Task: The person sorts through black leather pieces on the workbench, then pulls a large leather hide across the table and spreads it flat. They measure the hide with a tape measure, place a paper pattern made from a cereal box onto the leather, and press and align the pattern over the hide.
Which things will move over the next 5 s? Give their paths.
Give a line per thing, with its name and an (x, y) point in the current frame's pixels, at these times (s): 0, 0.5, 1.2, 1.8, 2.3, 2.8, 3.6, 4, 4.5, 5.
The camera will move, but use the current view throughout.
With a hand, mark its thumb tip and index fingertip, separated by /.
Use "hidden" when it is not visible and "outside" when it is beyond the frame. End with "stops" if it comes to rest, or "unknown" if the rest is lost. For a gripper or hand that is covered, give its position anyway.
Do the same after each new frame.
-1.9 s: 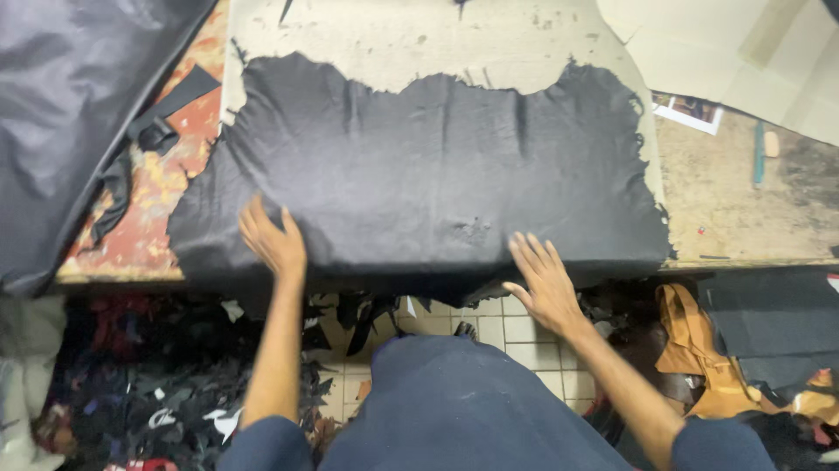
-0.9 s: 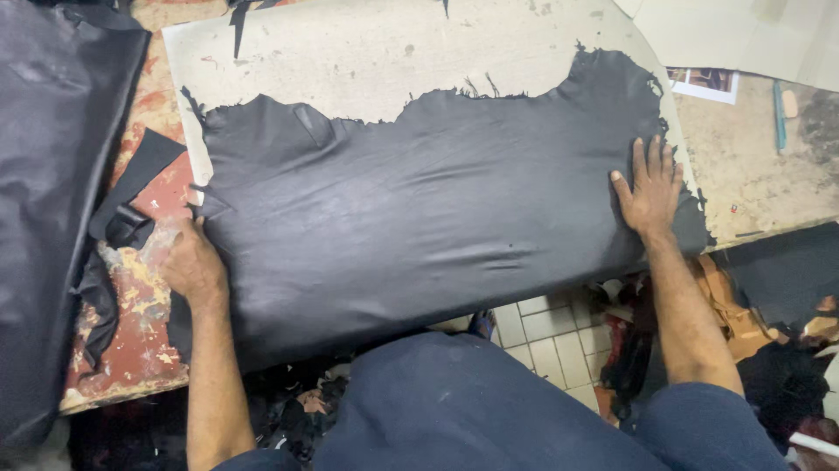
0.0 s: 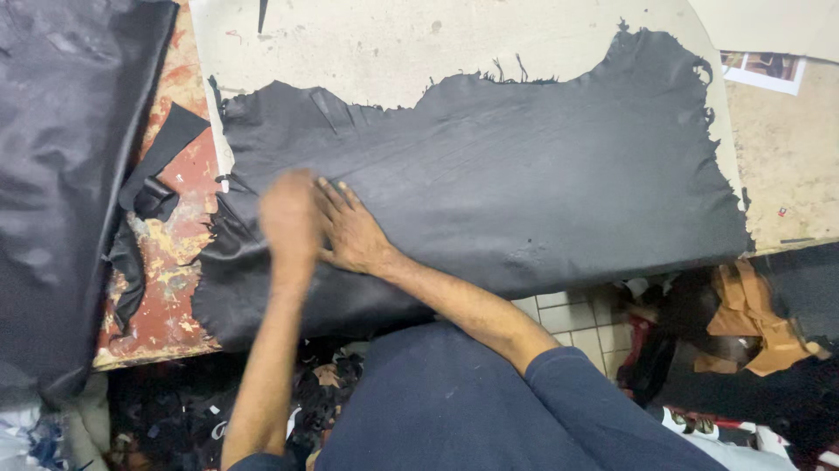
black leather hide: (472, 196) (463, 201) (466, 195) (461, 191) (468, 176) (473, 183) (456, 185) (446, 177) stops
left hand: (312, 203)/(314, 184) (461, 126)/(466, 85) (453, 98)/(463, 65) (444, 82)/(441, 45) (497, 151)/(458, 114) (236, 216)/(193, 214) (369, 197)/(347, 176) (601, 196)/(605, 151) (413, 119)/(383, 79) (406, 122)/(370, 90)
right hand: (310, 252)/(306, 191) (447, 216)/(438, 161) (391, 295)/(374, 239) (655, 149)/(692, 107) unknown

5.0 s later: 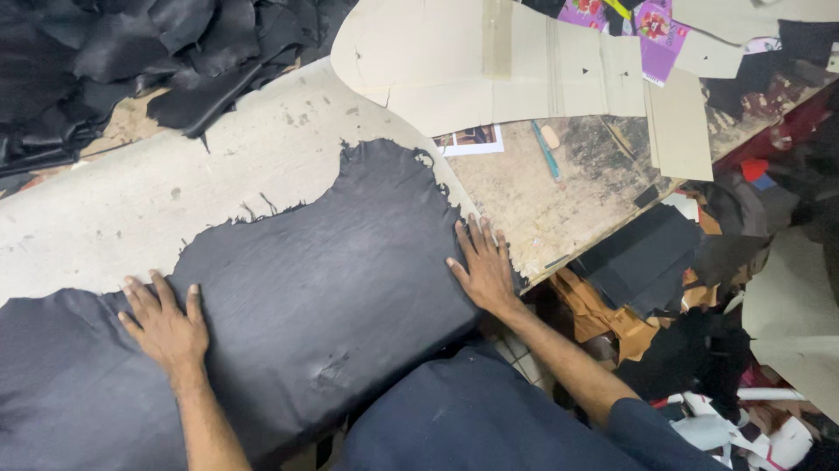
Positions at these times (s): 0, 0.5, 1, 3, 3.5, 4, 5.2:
cereal-box cardboard sleeve pattern: (505, 65) (505, 65) (502, 55) (362, 254) stops
yellow tape measure: (619, 9) (619, 9) (619, 9) hidden (646, 158) (512, 224) (355, 253)
left hand: (197, 285)/(149, 268) (472, 265)/(437, 237) (524, 236)/(518, 216) (349, 311)/(288, 328) (511, 318)/(501, 313) (405, 349)/(400, 351) (200, 326)/(190, 317)
right hand: (448, 263)/(460, 223) (515, 219)/(515, 187) (532, 68)/(535, 24) unknown

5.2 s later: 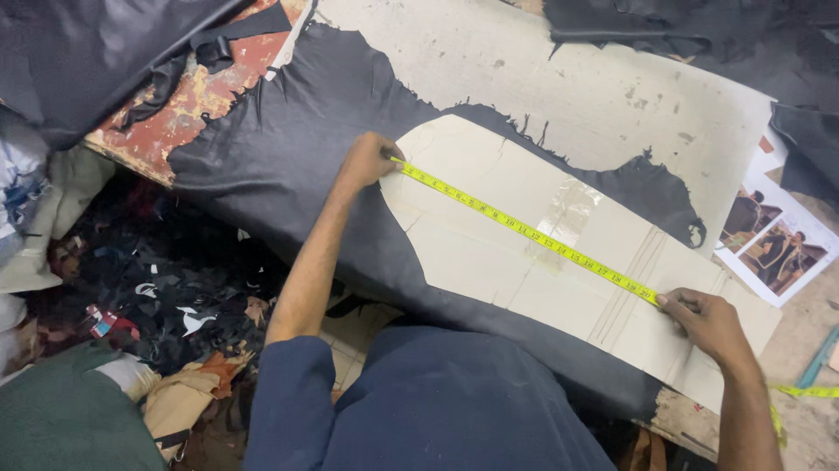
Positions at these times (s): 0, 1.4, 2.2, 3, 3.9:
yellow tape measure: (551, 243) (546, 244) (602, 289) (595, 287) (593, 281)
left hand: (402, 167)/(403, 155) (387, 175)/(388, 163) (372, 164)/(363, 141) stops
right hand: (661, 300)/(664, 309) (652, 300)/(662, 314) (730, 363)/(737, 366) (721, 359)/(729, 367) (721, 356)/(732, 362)

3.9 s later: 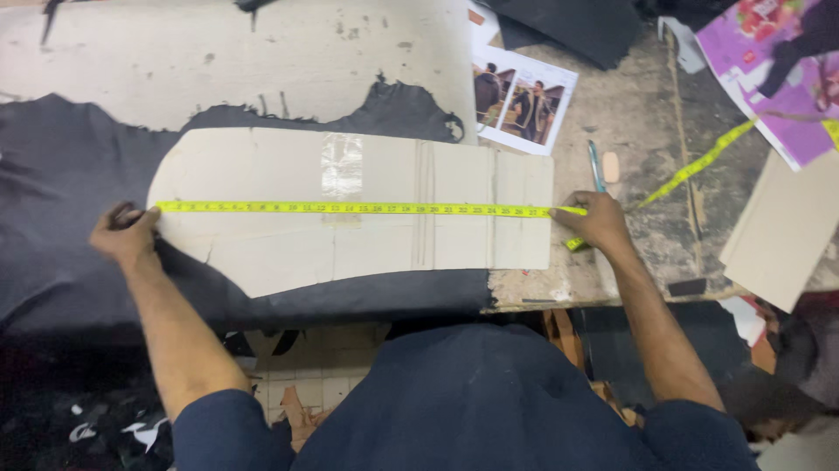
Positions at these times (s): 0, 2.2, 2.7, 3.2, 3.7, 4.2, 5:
cereal-box cardboard sleeve pattern: (347, 209) (265, 53) (277, 88) (259, 134) (245, 189) (232, 195) (231, 217)
right hand: (552, 215)/(565, 215) (498, 111)/(455, 67) (461, 55)/(431, 24) (436, 82)/(418, 49) (363, 133)/(342, 111) (385, 202)/(391, 169) (414, 242)/(446, 213)

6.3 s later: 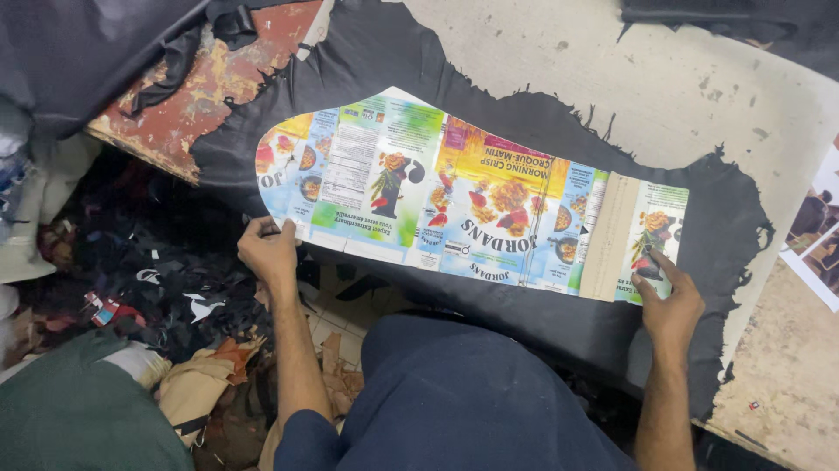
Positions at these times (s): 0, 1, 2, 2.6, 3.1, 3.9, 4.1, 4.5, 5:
cereal-box cardboard sleeve pattern: (465, 196) (504, 188) (470, 176) (474, 162) (479, 257) (548, 234) (533, 250) (536, 216) (534, 215)
left hand: (289, 219)/(280, 219) (426, 216)/(424, 204) (312, 196)/(276, 180) (459, 212)/(455, 210) (256, 206)/(242, 112) (328, 147)/(383, 141) (273, 180)/(327, 172) (360, 173)/(350, 154) (365, 164)/(346, 143)
right hand: (635, 279)/(658, 252) (638, 269)/(657, 246) (630, 269)/(664, 242) (553, 333)/(537, 272) (671, 258)/(597, 224) (671, 304)/(722, 291) (644, 327)/(704, 325) (632, 303)/(701, 299) (629, 295)/(657, 279)

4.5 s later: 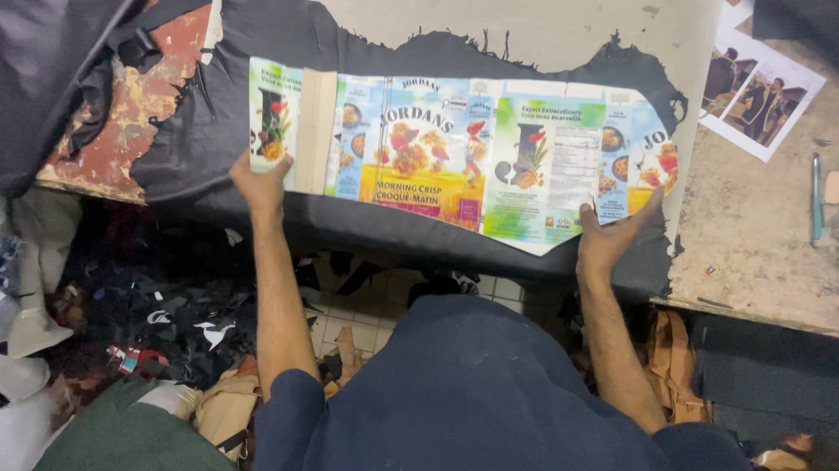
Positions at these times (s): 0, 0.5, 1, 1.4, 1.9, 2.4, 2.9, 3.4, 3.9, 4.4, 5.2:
cereal-box cardboard sleeve pattern: (465, 150) (463, 150) (464, 149) (440, 141) (325, 135) (472, 148) (459, 143) (459, 142) (455, 158) (462, 156) (553, 30)
left hand: (292, 157)/(277, 142) (293, 146)/(268, 130) (337, 145)/(322, 122) (355, 148)/(333, 114) (370, 205)/(349, 165) (368, 149)/(336, 113) (361, 149)/(330, 112) (362, 146)/(330, 111) (352, 150)/(325, 115) (344, 146)/(320, 106) (279, 54)/(284, 43)
right hand: (582, 210)/(642, 186) (577, 203)/(599, 180) (578, 201)/(602, 175) (478, 193)/(481, 153) (318, 249)/(309, 238) (557, 195)/(578, 166) (540, 199)/(565, 167) (567, 209)/(590, 184) (560, 232)/(582, 208) (612, 218)/(661, 208) (789, 151)/(814, 146)

